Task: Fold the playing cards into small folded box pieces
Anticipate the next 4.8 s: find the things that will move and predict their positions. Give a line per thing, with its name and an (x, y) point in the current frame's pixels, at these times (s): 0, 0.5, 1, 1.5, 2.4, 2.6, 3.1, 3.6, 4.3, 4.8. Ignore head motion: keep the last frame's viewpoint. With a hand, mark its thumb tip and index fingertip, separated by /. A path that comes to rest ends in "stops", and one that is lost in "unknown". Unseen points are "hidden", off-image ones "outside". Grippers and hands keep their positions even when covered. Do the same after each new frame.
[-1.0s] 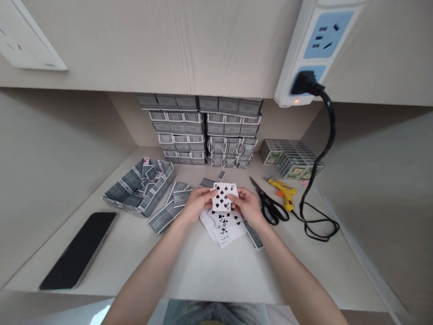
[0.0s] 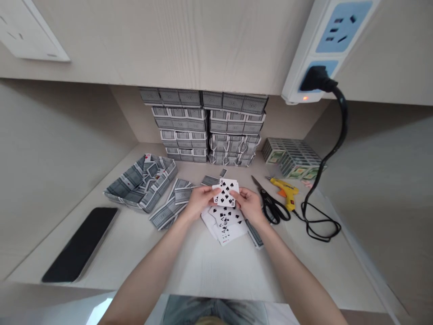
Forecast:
black spades playing card: (216, 194) (215, 193) (215, 193) (215, 193) (214, 194) (215, 194) (237, 190) (237, 190) (236, 190) (235, 194)
left hand: (222, 190)/(221, 190) (223, 191)/(222, 189) (222, 192)/(222, 190) (223, 192)/(223, 189) (220, 192)/(221, 188) (215, 191)/(219, 186) (223, 194)/(226, 192) (223, 193)/(226, 193) (222, 191)/(222, 197) (220, 190)/(216, 200)
right hand: (231, 192)/(232, 196) (231, 193)/(233, 200) (231, 193)/(234, 201) (231, 193)/(233, 200) (229, 193)/(235, 203) (230, 193)/(234, 203) (231, 193)/(234, 203) (230, 194)/(236, 205) (229, 193)/(234, 203) (225, 199)/(230, 208)

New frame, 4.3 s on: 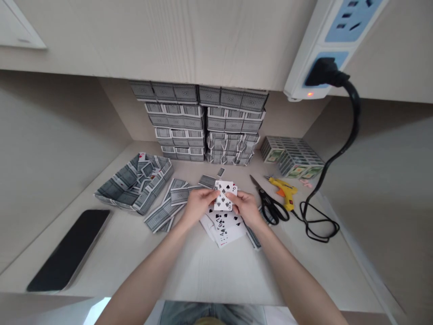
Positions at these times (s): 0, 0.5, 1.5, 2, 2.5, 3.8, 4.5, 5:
left hand: (220, 192)/(220, 198) (218, 191)/(214, 201) (222, 196)/(212, 205) (221, 194)/(212, 205) (216, 190)/(209, 203) (221, 194)/(216, 204) (227, 202)/(224, 203) (230, 208)/(231, 199)
right hand: (228, 194)/(232, 204) (223, 200)/(229, 209) (230, 196)/(232, 202) (226, 200)/(226, 205) (227, 197)/(222, 198) (231, 195)/(225, 191) (232, 198)/(229, 204) (235, 199)/(230, 196)

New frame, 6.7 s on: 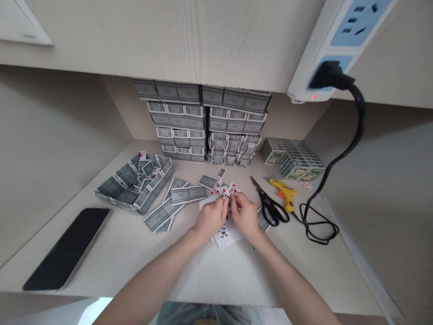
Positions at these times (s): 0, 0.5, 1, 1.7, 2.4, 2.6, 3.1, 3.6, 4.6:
eight of spades playing card: (228, 196) (227, 194) hidden hidden hidden hidden hidden hidden (233, 209)
black spades playing card: hidden hidden (227, 199) (226, 200) (223, 200) (222, 200) (223, 202) (226, 205) (226, 210)
left hand: (227, 202)/(225, 202) (225, 200)/(223, 204) (225, 196)/(224, 211) (222, 195)/(219, 207) (215, 192)/(219, 186) (215, 192)/(218, 186) (216, 194)/(219, 189) (218, 194)/(221, 193) (218, 199)/(224, 200)
right hand: (232, 198)/(228, 199) (231, 198)/(228, 197) (237, 190)/(218, 201) (232, 196)/(229, 191) (229, 196)/(225, 191) (229, 196)/(224, 190) (230, 196)/(227, 195) (232, 195)/(231, 193) (237, 191)/(224, 197)

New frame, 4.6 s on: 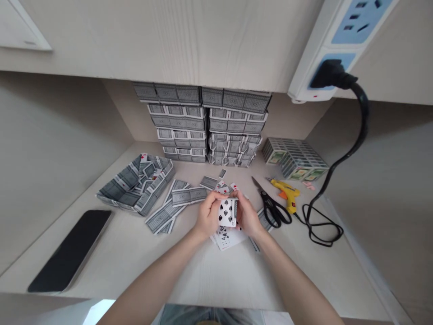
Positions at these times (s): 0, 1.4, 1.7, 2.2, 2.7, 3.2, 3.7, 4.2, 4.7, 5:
eight of spades playing card: (234, 210) hidden hidden hidden hidden hidden (223, 191) (224, 195) (230, 192) (223, 210)
black spades playing card: (227, 212) (226, 208) (225, 207) (224, 209) (223, 207) (223, 206) (226, 198) (225, 197) (222, 194) (222, 199)
left hand: (219, 201)/(225, 202) (224, 200)/(232, 197) (221, 197)/(232, 197) (225, 196)/(230, 198) (225, 194)/(230, 197) (228, 197)/(230, 200) (224, 193)/(223, 193) (227, 198)/(225, 198) (219, 191)/(221, 190) (217, 194)/(220, 196)
right hand: (238, 193)/(225, 199) (231, 197)/(219, 203) (229, 200)/(219, 200) (227, 202)/(218, 198) (225, 206)/(221, 212) (224, 207)/(222, 214) (235, 193)/(230, 203) (233, 195)/(230, 188) (228, 199)/(231, 195) (228, 197)/(226, 196)

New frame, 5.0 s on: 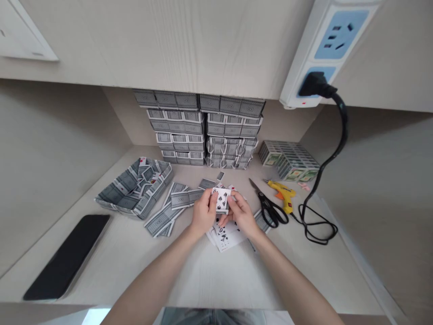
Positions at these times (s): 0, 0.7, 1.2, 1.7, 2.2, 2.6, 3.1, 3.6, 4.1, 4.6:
eight of spades playing card: (222, 211) (221, 214) (221, 215) (220, 216) (222, 217) (224, 200) hidden hidden hidden (224, 194)
black spades playing card: (221, 200) (221, 203) (221, 206) (221, 208) (220, 211) (224, 209) (226, 208) (222, 208) (222, 208) (224, 198)
left hand: (216, 195)/(218, 197) (214, 196)/(218, 196) (214, 198)/(218, 198) (213, 200)/(218, 201) (215, 202)/(220, 205) (221, 201)/(226, 199) (225, 199)/(229, 198) (222, 197)/(222, 207) (221, 198)/(221, 208) (222, 197)/(220, 194)
right hand: (227, 198)/(225, 197) (228, 200)/(226, 199) (227, 201)/(226, 201) (233, 195)/(222, 199) (225, 200)/(220, 209) (228, 198)/(221, 205) (228, 199)/(227, 212) (224, 206)/(227, 218) (224, 203)/(229, 216) (225, 201)/(226, 204)

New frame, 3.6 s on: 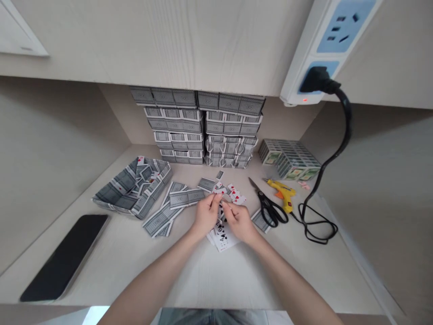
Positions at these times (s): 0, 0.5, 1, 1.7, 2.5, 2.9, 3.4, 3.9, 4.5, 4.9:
eight of spades playing card: hidden hidden (223, 194) (213, 197) (211, 201) (203, 192) (221, 203) stops
black spades playing card: (221, 208) (221, 208) (223, 197) (224, 202) (222, 202) (237, 190) (232, 194) (232, 193) (225, 200) (225, 200)
left hand: (221, 196)/(221, 207) (220, 198)/(220, 207) (221, 197)/(219, 194) (217, 196)/(219, 187) (217, 197)/(222, 192) (210, 190)/(208, 187) (230, 211)/(224, 210) (223, 209)/(222, 209) (220, 210)/(220, 212) (221, 211)/(220, 213)
right hand: (223, 206)/(226, 218) (223, 202)/(228, 216) (224, 200)/(225, 204) (225, 199)/(228, 207) (224, 204)/(222, 194) (237, 192)/(238, 187) (233, 195)/(235, 184) (232, 196)/(232, 185) (225, 203)/(223, 192) (225, 204)/(223, 194)

